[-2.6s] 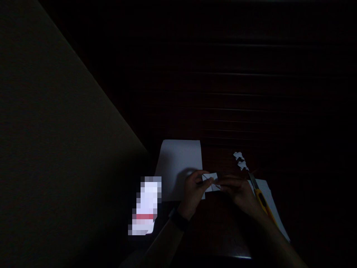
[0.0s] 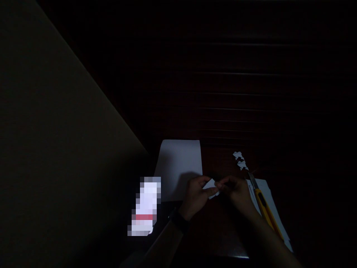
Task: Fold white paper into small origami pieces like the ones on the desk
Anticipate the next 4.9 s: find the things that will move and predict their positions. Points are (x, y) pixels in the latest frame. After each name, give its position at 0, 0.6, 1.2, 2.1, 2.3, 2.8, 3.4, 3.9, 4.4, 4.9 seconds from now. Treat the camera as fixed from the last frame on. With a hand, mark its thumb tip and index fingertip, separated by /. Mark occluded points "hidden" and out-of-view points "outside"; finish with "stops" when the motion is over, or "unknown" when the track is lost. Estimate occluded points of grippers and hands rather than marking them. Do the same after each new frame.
folded white paper piece: (211, 187) (210, 186) (212, 189) (216, 195) (217, 193) (219, 192) (215, 188) (215, 193) (208, 182) (211, 182)
left hand: (219, 189)/(217, 185) (218, 188)/(215, 180) (217, 190)/(215, 182) (219, 189)/(219, 190) (220, 191)/(220, 189) (222, 195)/(222, 193) (221, 193)/(218, 186) (219, 199)/(217, 187) (211, 180)/(212, 178) (214, 182)/(214, 177)
right hand: (220, 183)/(219, 186) (220, 182)/(218, 183) (220, 186)/(221, 185) (218, 194)/(215, 184) (218, 191)/(217, 182) (220, 194)/(217, 185) (221, 185)/(222, 183) (219, 192)/(219, 188) (217, 185)/(217, 177) (218, 183)/(220, 181)

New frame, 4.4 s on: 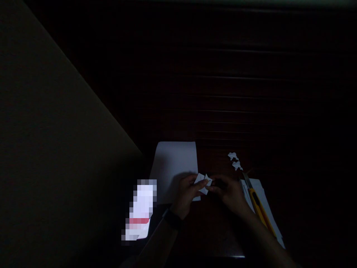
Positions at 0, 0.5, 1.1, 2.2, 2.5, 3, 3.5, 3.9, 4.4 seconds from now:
right hand: (212, 186)/(211, 178) (213, 184)/(214, 182) (213, 183)/(211, 182) (215, 186)/(211, 187) (214, 186)/(210, 186) (213, 187)/(210, 185) (213, 181)/(211, 188) (212, 182)/(210, 186) (215, 180)/(212, 184)

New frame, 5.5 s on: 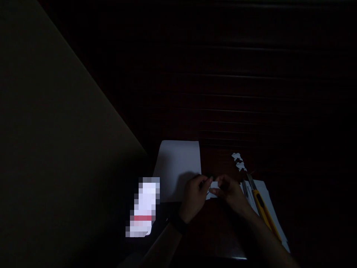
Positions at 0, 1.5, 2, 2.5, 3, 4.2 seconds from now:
folded white paper piece: (213, 188) (205, 180) (206, 182) stops
left hand: (211, 180)/(212, 185) (202, 176)/(201, 175) (208, 179)/(204, 175) (210, 180)/(206, 177) (209, 180)/(205, 176) (218, 190)/(213, 179)
right hand: (213, 189)/(217, 185) (209, 196)/(209, 182) (214, 190)/(211, 182) (216, 187)/(211, 184) (217, 186)/(212, 184) (217, 184)/(217, 188)

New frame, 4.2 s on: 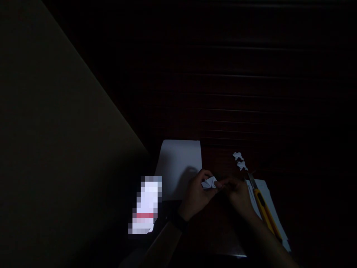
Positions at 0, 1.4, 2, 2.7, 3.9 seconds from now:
folded white paper piece: (209, 183) (210, 185) (213, 187) (215, 191) (210, 182)
left hand: (219, 188)/(214, 177) (215, 188)/(212, 181) (212, 182)/(212, 185) (219, 191)/(217, 189) (213, 180)/(213, 178)
right hand: (218, 183)/(218, 187) (218, 182)/(221, 183) (219, 182)/(221, 176) (220, 186)/(221, 182) (217, 182)/(216, 180)

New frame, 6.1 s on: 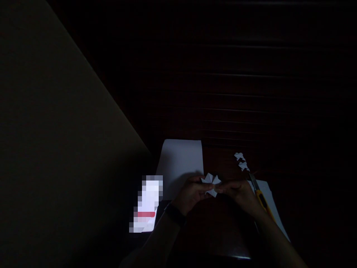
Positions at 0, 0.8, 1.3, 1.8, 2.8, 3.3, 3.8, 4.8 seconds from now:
folded white paper piece: (211, 185) (210, 181) (212, 184) (213, 184) (214, 188) (215, 186) (215, 189) (218, 187)
left hand: (213, 186)/(213, 181) (213, 179)/(211, 170) (216, 182)/(217, 175) (216, 183)/(217, 182) (216, 185)/(216, 183) (216, 185)/(220, 183) (219, 190)/(220, 185) (215, 182)/(217, 190)
right hand: (220, 189)/(217, 189) (218, 186)/(222, 184) (218, 188)/(225, 187) (218, 189)/(226, 188) (218, 192)/(228, 190) (217, 193)/(216, 192) (218, 194)/(222, 199) (222, 181)/(222, 189)

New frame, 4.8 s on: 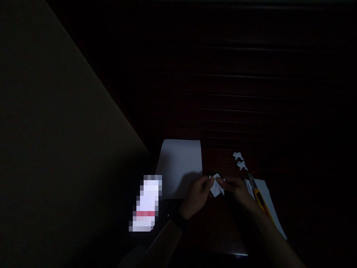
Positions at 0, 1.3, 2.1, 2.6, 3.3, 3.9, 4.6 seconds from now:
folded white paper piece: (216, 185) (224, 246) (219, 251) (216, 251) (219, 250) (222, 250) (216, 212)
left hand: (213, 181)/(215, 189) (221, 238)/(222, 243) (215, 238)/(216, 245) (210, 241)/(214, 240) (212, 243)/(215, 236) (222, 262)/(218, 229) (215, 225)/(214, 201)
right hand: (220, 180)/(220, 188) (232, 239)/(230, 248) (229, 246)/(225, 253) (230, 262)/(226, 236) outside/(222, 238) (227, 259)/(225, 230) (223, 221)/(220, 199)

